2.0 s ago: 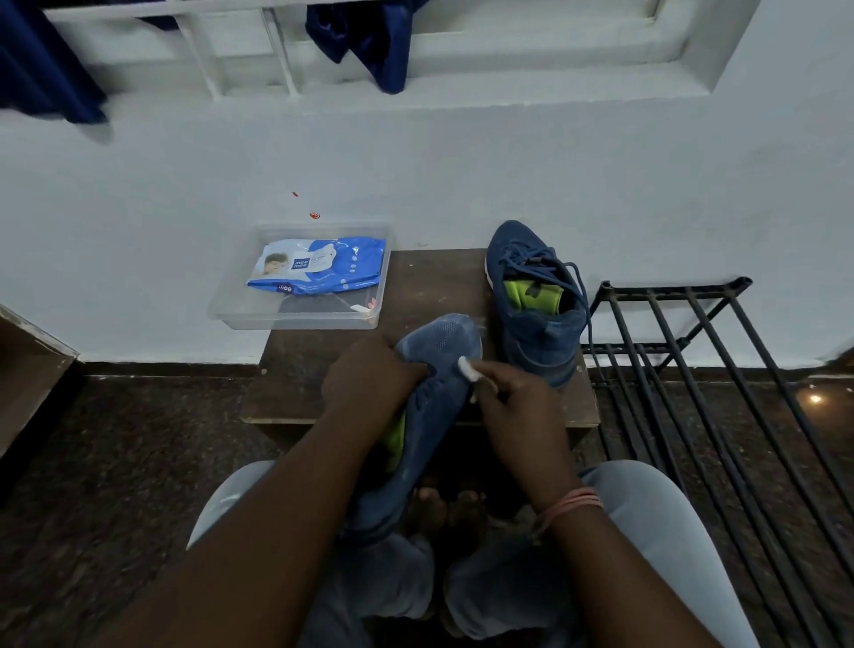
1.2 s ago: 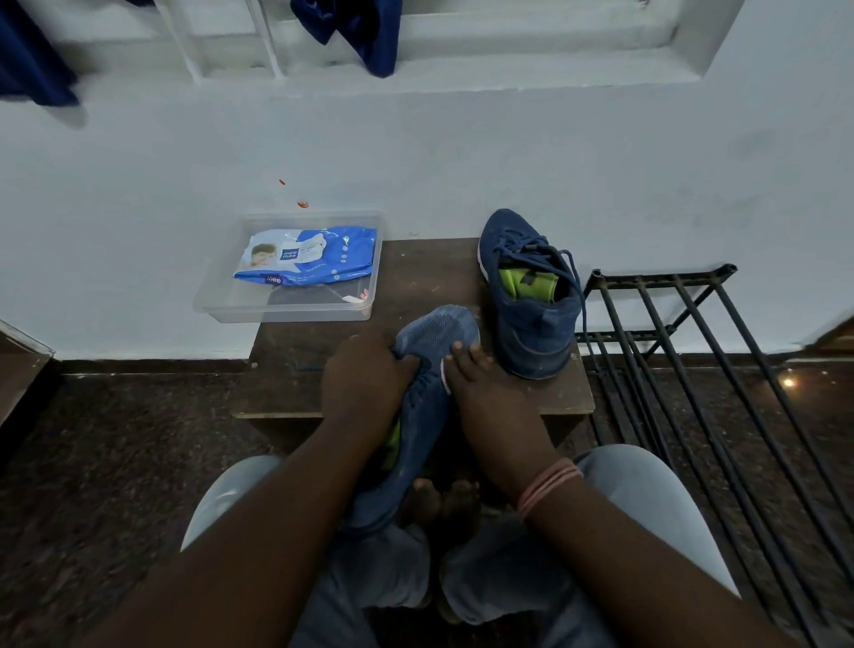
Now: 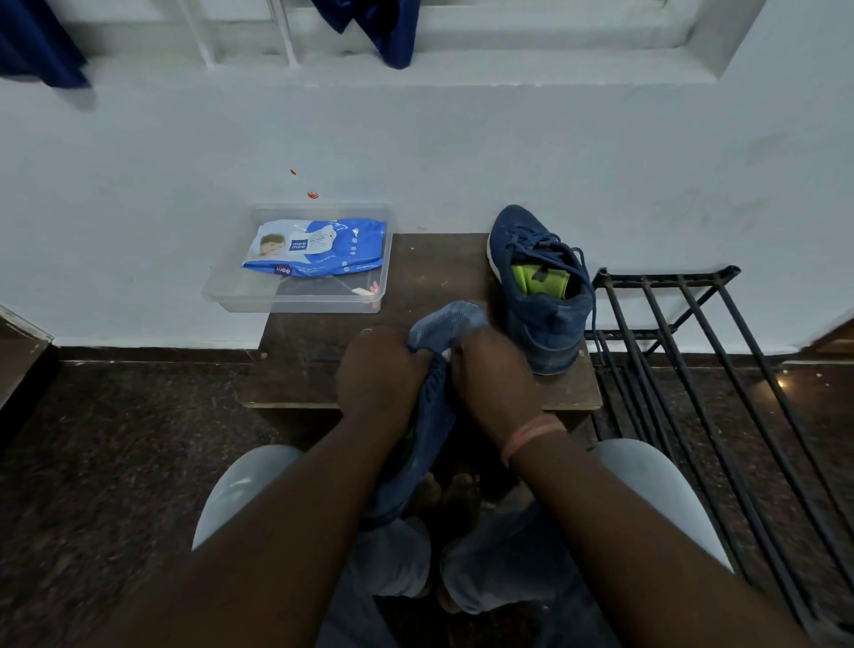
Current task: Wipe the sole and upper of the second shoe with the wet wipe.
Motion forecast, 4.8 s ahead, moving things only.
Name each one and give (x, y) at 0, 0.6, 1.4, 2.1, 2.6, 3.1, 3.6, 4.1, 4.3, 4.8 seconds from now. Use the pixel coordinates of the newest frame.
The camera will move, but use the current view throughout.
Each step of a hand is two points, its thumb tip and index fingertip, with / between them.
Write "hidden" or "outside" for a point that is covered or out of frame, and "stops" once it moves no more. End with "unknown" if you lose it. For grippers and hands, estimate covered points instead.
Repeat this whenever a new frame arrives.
crumpled white wet wipe: (447, 354) (444, 390) (445, 393) (456, 357) (453, 359) (450, 365) (444, 382) (444, 387) (472, 411) (468, 399)
left hand: (430, 345)/(414, 355) (432, 347)/(413, 356) (432, 346)/(414, 359) (430, 344)/(413, 354) (427, 344)/(415, 359) (427, 342)/(413, 355) (425, 344)/(415, 360) (425, 344)/(415, 357) (429, 343)/(416, 355) (503, 394)/(450, 348)
right hand: (460, 349)/(459, 359) (457, 394)/(459, 418) (458, 399)/(464, 429) (471, 352)/(469, 366) (468, 354)/(470, 376) (461, 362)/(464, 388) (456, 381)/(462, 410) (451, 381)/(456, 407) (477, 396)/(474, 422) (476, 393)/(456, 405)

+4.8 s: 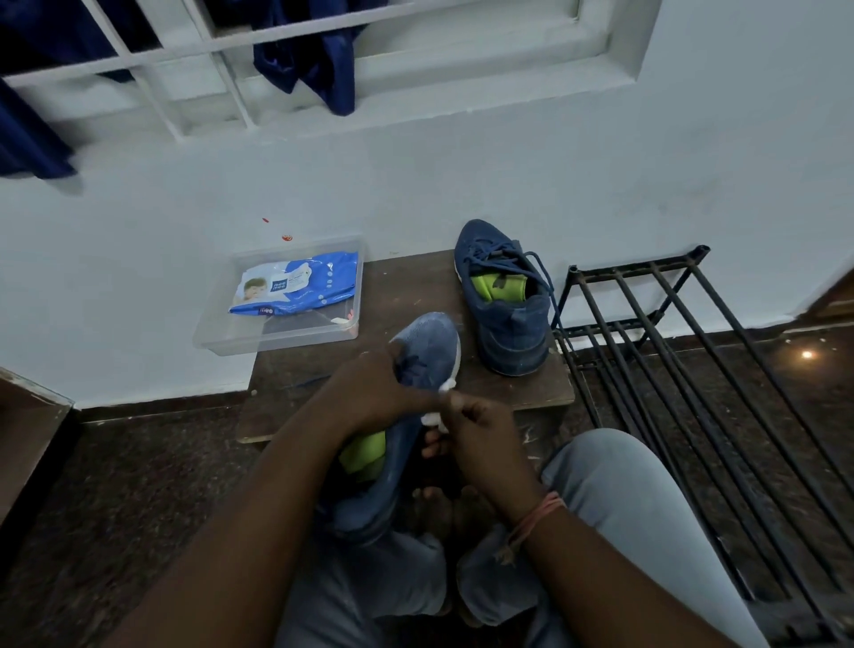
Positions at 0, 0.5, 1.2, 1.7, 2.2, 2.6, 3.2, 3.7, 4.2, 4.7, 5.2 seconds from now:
blue sneaker with white logo: (396, 430) (359, 421) (379, 421) (387, 423) (388, 432) (391, 422) (392, 423) (394, 424) (394, 426) (401, 426) (404, 424)
crumpled white wet wipe: (438, 409) (439, 369) (432, 328) (429, 337) (448, 387) (453, 365) (433, 343) (430, 348) (410, 380) (424, 359) (429, 340)
left hand: (463, 400)/(419, 363) (378, 390)/(386, 349) (386, 382)/(411, 322) (390, 384)/(419, 324) (438, 375)/(429, 343) (424, 359)/(398, 362) (411, 351)/(395, 355) (405, 352)/(398, 352) (403, 355)/(396, 354) (402, 355)/(395, 347) (403, 353)/(393, 345)
right hand: (445, 402)/(426, 416) (445, 368)/(438, 353) (436, 325)/(437, 344) (438, 335)/(440, 353) (453, 383)/(453, 366) (462, 365)/(451, 353) (443, 350)/(442, 342) (433, 354)/(438, 363) (419, 378)/(418, 380) (432, 354)/(433, 365) (433, 342)/(433, 346)

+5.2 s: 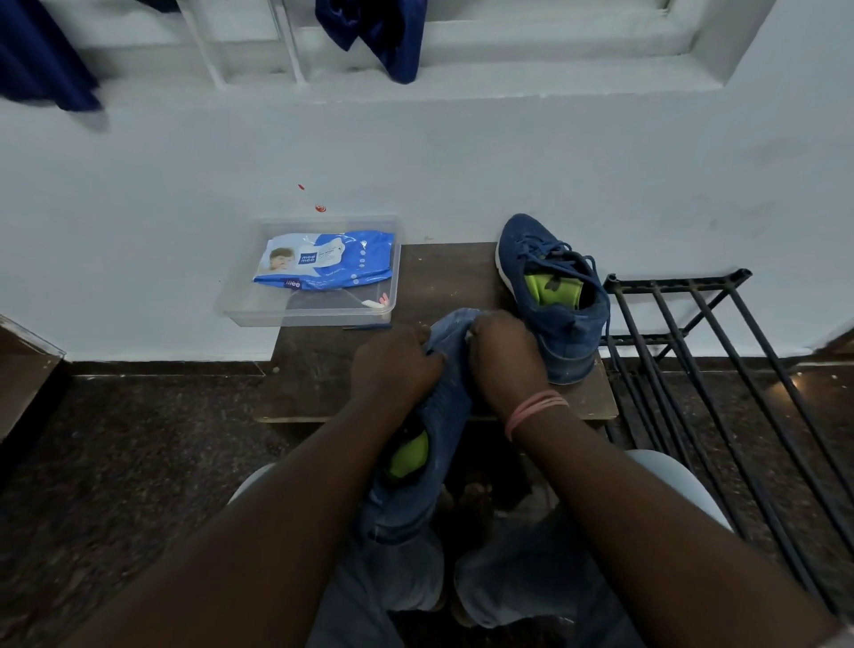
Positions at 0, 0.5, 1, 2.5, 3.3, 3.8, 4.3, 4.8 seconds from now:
blue sneaker with white logo: (435, 422) (437, 423) (441, 426) (441, 428) (457, 413) (430, 413) (452, 403) (443, 404)
crumpled white wet wipe: (468, 337) (467, 337) (472, 332) (467, 314) (527, 339) (537, 337) (526, 353) (481, 397)
left hand: (442, 348)/(428, 337) (442, 349)/(425, 324) (441, 351)/(429, 320) (451, 354)/(467, 310) (444, 338)/(452, 305) (447, 345)/(473, 318) (478, 401)/(438, 297) (425, 386)/(428, 319)
right hand: (474, 340)/(472, 343) (474, 341)/(471, 350) (481, 334)/(478, 342) (483, 312)/(480, 325) (544, 354)/(536, 328) (549, 331)/(543, 330) (544, 346)/(536, 351) (479, 381)/(473, 392)

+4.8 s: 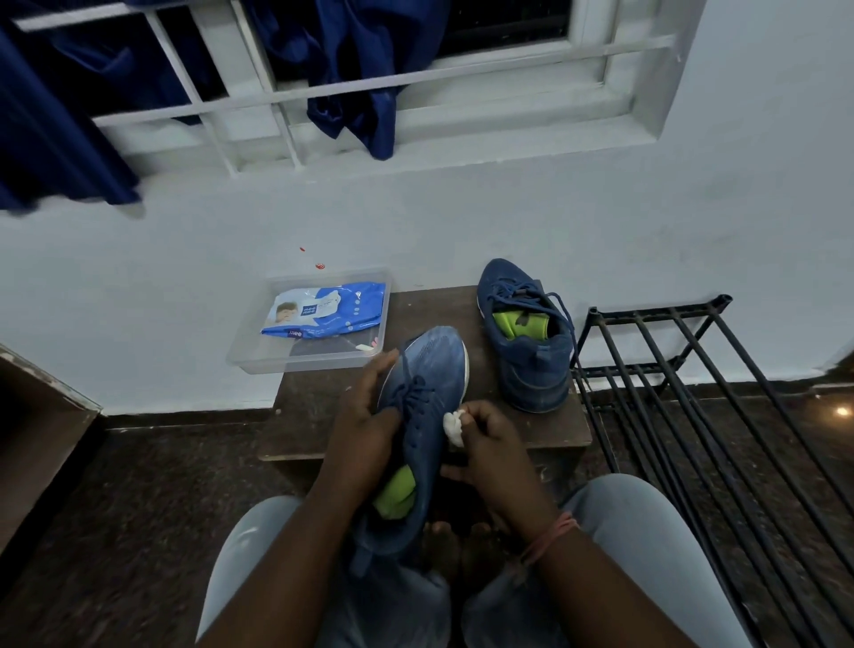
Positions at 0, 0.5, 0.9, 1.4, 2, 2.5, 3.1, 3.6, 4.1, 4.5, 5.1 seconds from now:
blue sneaker with white logo: (418, 434) (424, 432) (415, 472) (389, 479) (405, 476) (406, 502) (426, 517) (408, 518) (432, 517) (440, 520) (413, 525)
crumpled white wet wipe: (454, 426) (461, 418) (463, 419) (382, 489) (406, 411) (354, 426) (362, 390) (332, 456) (350, 441) (381, 424) (345, 467)
left hand: (401, 418)/(402, 358) (413, 445)/(397, 417) (393, 437)/(414, 430) (343, 462)/(403, 430) (346, 434)/(391, 416) (349, 432)/(393, 419) (345, 423)/(400, 410) (339, 423)/(397, 413) (351, 424)/(409, 417) (365, 424)/(412, 417) (358, 424)/(412, 421)
right hand: (452, 412)/(444, 422) (470, 408)/(462, 418) (476, 405)/(463, 419) (395, 475)/(387, 483) (426, 391)/(416, 399) (365, 421)/(365, 427) (373, 390)/(368, 392) (341, 456)/(339, 458) (363, 438)/(355, 440) (390, 421)/(391, 428) (359, 463)/(351, 469)

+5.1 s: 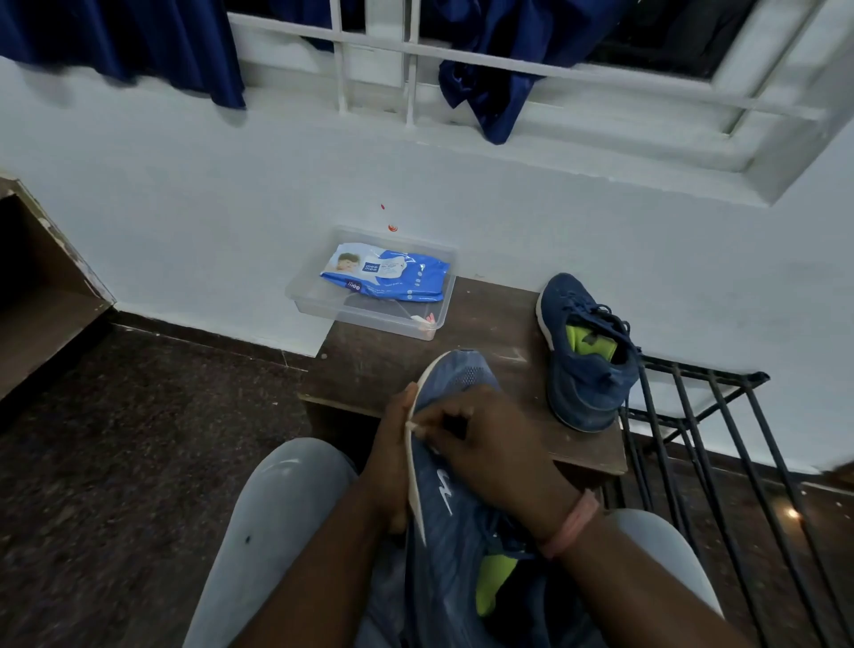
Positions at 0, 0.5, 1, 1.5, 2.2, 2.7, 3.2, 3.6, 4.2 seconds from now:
blue sneaker with white logo: (460, 501) (474, 492) (448, 448) (441, 439) (453, 448) (432, 418) (445, 419) (457, 420) (477, 421)
crumpled white wet wipe: (412, 428) (466, 392) (468, 428) (461, 440) (473, 407) (443, 398) (366, 369) (342, 376) (340, 379)
left hand: (425, 391)/(481, 403) (415, 389)/(470, 398) (391, 388)/(448, 380) (375, 386)/(433, 375) (369, 376)/(431, 389) (325, 374)/(379, 352) unknown
right hand: (427, 428)/(417, 432) (469, 383)/(469, 389) (475, 410)/(473, 438) (469, 416)/(470, 438) (485, 390)/(485, 403) (446, 376)/(441, 382) (371, 358)/(359, 365) (345, 409)/(343, 400) (350, 383)/(348, 389)

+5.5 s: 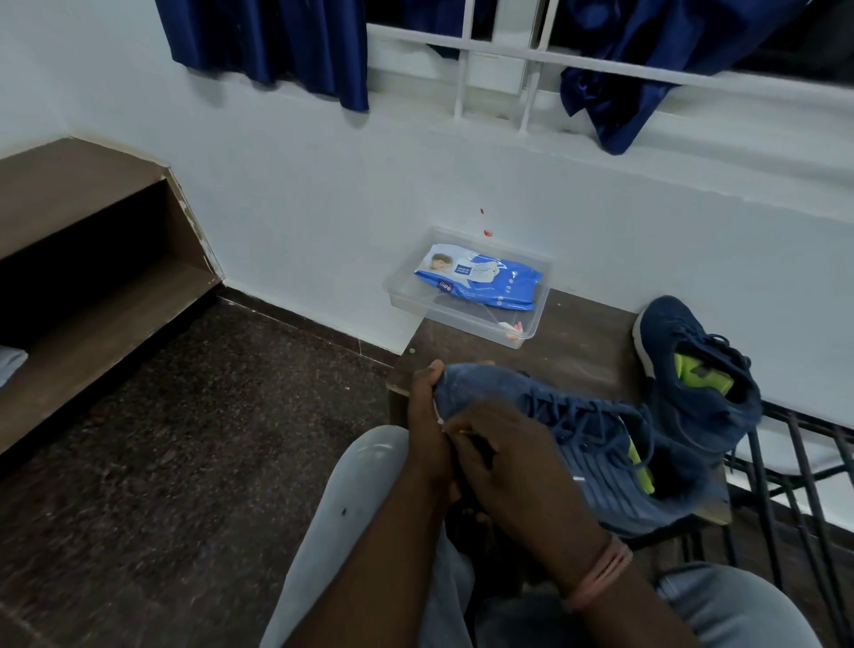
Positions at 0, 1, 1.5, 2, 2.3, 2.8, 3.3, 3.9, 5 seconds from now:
blue sneaker with white logo: (571, 441) (600, 455) (604, 461) (600, 462) (603, 471) (608, 478) (538, 465) (507, 404) (562, 396)
crumpled white wet wipe: (442, 425) (480, 376) (495, 358) (474, 371) (478, 375) (485, 373) (536, 374) (578, 389) (483, 434)
left hand: (445, 365)/(492, 371) (477, 368)/(510, 367) (473, 367)/(506, 376) (469, 370)/(500, 378) (482, 362)/(504, 371) (486, 373)/(523, 383) (474, 367)/(506, 374) (395, 376)/(447, 353) (464, 413)/(506, 420)
right hand: (460, 435)/(448, 438) (499, 377)/(493, 381) (504, 359)/(508, 370) (489, 378)/(483, 387) (501, 399)/(488, 386) (501, 390)/(496, 396) (551, 366)/(537, 357) (587, 397)/(578, 392) (493, 458)/(477, 440)

